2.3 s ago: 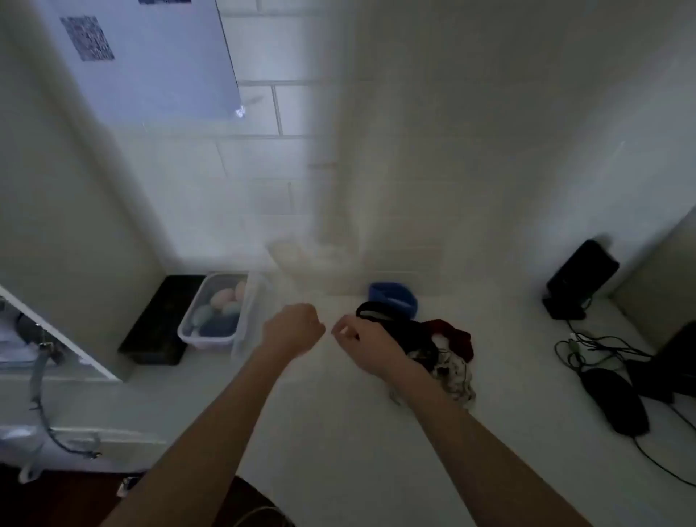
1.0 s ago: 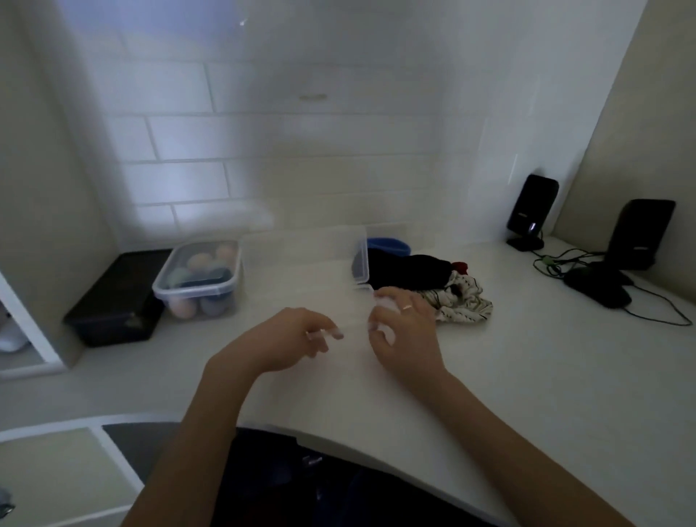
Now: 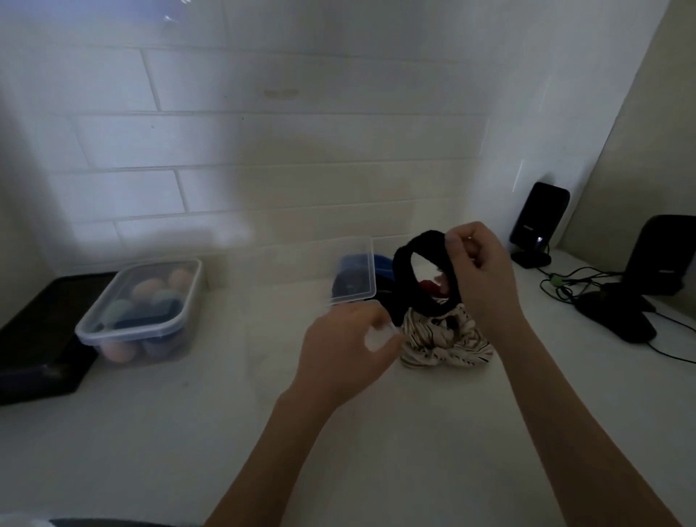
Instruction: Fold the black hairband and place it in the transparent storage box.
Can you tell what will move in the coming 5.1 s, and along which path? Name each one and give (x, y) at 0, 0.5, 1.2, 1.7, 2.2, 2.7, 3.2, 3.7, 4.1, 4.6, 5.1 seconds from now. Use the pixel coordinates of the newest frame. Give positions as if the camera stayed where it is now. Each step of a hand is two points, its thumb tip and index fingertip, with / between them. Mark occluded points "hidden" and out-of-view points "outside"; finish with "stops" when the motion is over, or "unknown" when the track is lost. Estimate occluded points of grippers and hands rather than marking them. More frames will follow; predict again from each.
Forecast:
black hairband: (426, 273) (405, 288) (415, 288) (401, 302) (398, 300) (380, 289) (277, 340) (273, 372) (270, 375) (268, 376) (268, 370)
left hand: (405, 330)/(391, 314) (414, 276)/(413, 261) (417, 290)/(421, 276) (402, 283)/(423, 276) (412, 289)/(420, 272) (397, 297)/(379, 261) (247, 307)/(252, 312) (257, 316)/(261, 326) (256, 317)/(260, 329) (258, 321)/(257, 337) (255, 314)/(258, 329)
right hand: (447, 234)/(445, 242) (412, 262)/(412, 226) (400, 259)/(413, 253) (403, 285)/(391, 269) (411, 287)/(380, 278) (381, 269)/(381, 266) (270, 327)/(271, 312) (266, 353)/(286, 350) (273, 369)/(273, 360) (280, 362)/(271, 357) (369, 281)/(354, 279)

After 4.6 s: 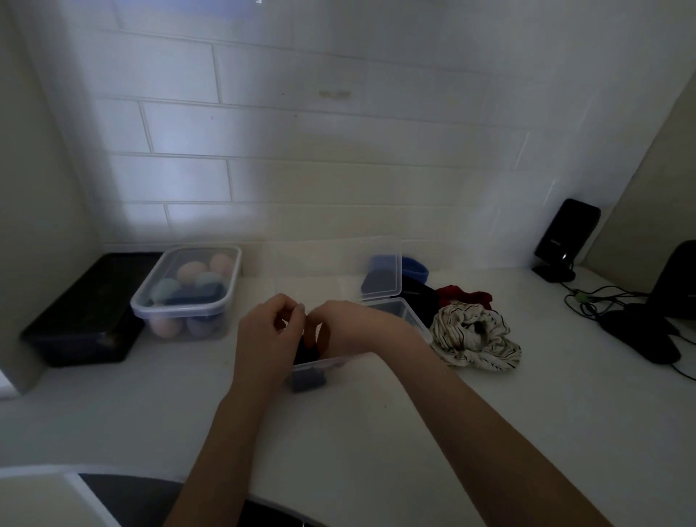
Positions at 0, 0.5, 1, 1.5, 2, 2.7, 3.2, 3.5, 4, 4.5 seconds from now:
black hairband: (307, 362) (309, 356) (309, 356) (309, 356) (317, 337) (323, 313) (314, 346) (308, 364) stops
left hand: (298, 309)/(298, 324) (299, 302)/(300, 317) (307, 303)/(305, 330) (312, 316)/(315, 321) (315, 310)/(308, 295) (310, 322)/(324, 292) (277, 334)/(302, 318) (283, 341)/(302, 336) (284, 341)/(298, 352) (281, 324)/(287, 331)
right hand: (317, 350)/(308, 345) (406, 280)/(391, 277) (416, 302)/(407, 288) (331, 323)/(323, 331) (307, 341)/(314, 331) (331, 283)/(317, 304) (316, 339)/(324, 310) (307, 343)/(325, 314) (306, 353)/(327, 314) (315, 362)/(299, 345)

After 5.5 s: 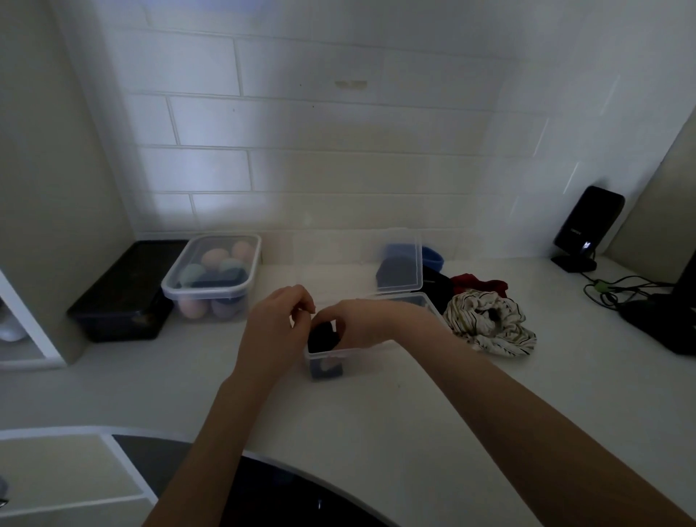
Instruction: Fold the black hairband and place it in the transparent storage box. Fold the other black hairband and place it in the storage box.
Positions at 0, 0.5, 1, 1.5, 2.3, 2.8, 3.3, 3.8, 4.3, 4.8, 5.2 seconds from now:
black hairband: (406, 280) (406, 280) (406, 280) (406, 280) (435, 272) (425, 275) (413, 319) (415, 309) (405, 302) (394, 295) (394, 285)
left hand: (299, 311)/(308, 313) (295, 313)/(307, 313) (296, 317)/(312, 315) (300, 302)/(321, 309) (316, 300)/(341, 306) (407, 282)/(410, 265) (398, 278)/(406, 271) (392, 278)/(397, 265) (388, 261)/(409, 274) (408, 284)/(408, 269) (410, 282)/(413, 277)
right hand: (324, 349)/(307, 329) (328, 325)/(332, 330) (329, 330)/(334, 330) (428, 244)/(421, 242) (452, 252)/(450, 256) (434, 254)/(435, 227) (423, 298)/(405, 258) (416, 286)/(402, 245) (405, 272)/(406, 241) (403, 251)/(421, 222) (401, 260)/(399, 244)

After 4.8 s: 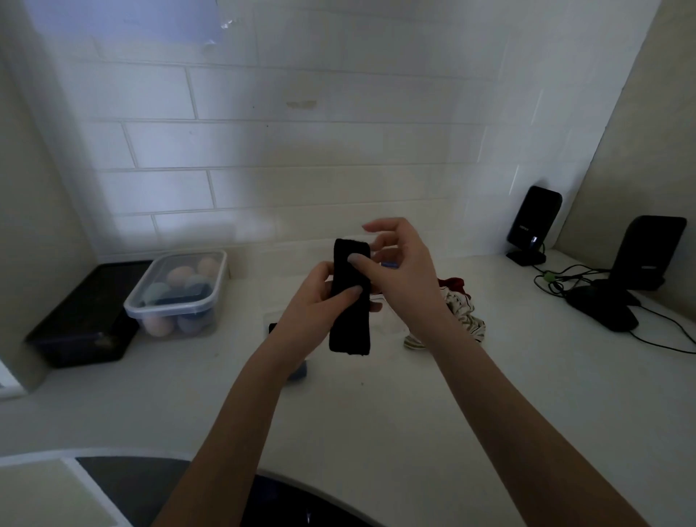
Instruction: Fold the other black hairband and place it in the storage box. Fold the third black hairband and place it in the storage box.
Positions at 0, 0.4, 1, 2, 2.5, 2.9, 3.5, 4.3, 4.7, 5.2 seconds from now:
black hairband: (350, 297) (349, 288) (342, 291) (365, 290) (342, 298) (324, 321) (321, 348) (320, 351) (321, 350) (319, 341)
left hand: (359, 285)/(359, 271) (360, 283)/(364, 278) (355, 288)/(362, 279) (360, 301)/(351, 278) (331, 309)/(338, 283) (292, 329)/(300, 328) (289, 343)/(301, 337) (292, 341)/(314, 343) (287, 343)/(310, 346) (258, 294)/(281, 297)
right hand: (352, 255)/(367, 227) (352, 263)/(349, 249) (348, 273)/(335, 255) (359, 304)/(364, 281) (347, 307)/(340, 281) (324, 329)/(325, 312) (317, 344)/(317, 345) (315, 342)/(317, 336) (318, 344)/(316, 339) (404, 235)/(399, 240)

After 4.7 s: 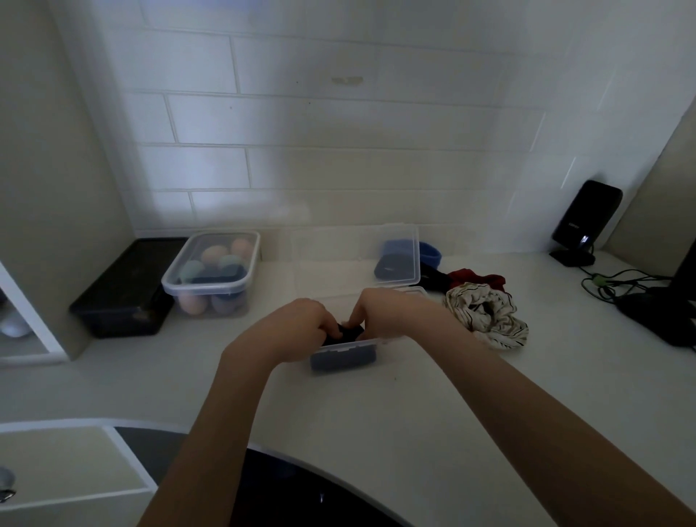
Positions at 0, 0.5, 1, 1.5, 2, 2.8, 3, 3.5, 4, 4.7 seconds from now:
black hairband: (416, 275) (416, 275) (415, 276) (450, 247) (433, 311) (433, 286) (440, 275) (474, 275) (483, 272) (483, 257)
left hand: (319, 331)/(342, 336) (294, 279)/(317, 284) (291, 300)/(307, 303) (289, 293)/(314, 291) (447, 272)/(418, 255) (433, 287)/(432, 249) (434, 279)/(426, 243) (475, 286)/(465, 277) (483, 295)/(489, 281) (484, 287)/(473, 274)
right hand: (350, 334)/(347, 329) (448, 227)/(442, 231) (416, 286)/(416, 282) (454, 238)/(462, 245) (438, 271)/(458, 271) (459, 253)/(450, 255) (457, 242)/(435, 247) (466, 239)/(463, 232) (480, 230)/(492, 235) (475, 249)/(473, 232)

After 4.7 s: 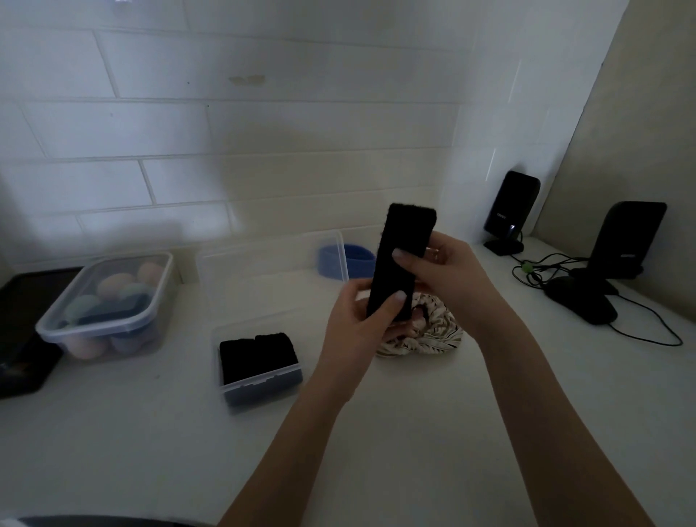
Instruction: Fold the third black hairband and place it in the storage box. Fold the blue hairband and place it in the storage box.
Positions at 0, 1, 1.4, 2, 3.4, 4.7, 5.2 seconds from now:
black hairband: (400, 263) (389, 282) (386, 282) (366, 295) (309, 352) stops
left hand: (403, 294)/(393, 281) (386, 286)/(396, 277) (371, 280)/(397, 274) (357, 295)/(346, 272) (275, 332)/(296, 339) (222, 317)/(245, 311) (226, 320)/(250, 318)
right hand: (394, 255)/(390, 236) (398, 273)/(378, 239) (395, 274)/(373, 256) (380, 273)/(363, 270) (307, 339)/(328, 330) (378, 263)/(372, 253) (359, 288)/(366, 283)

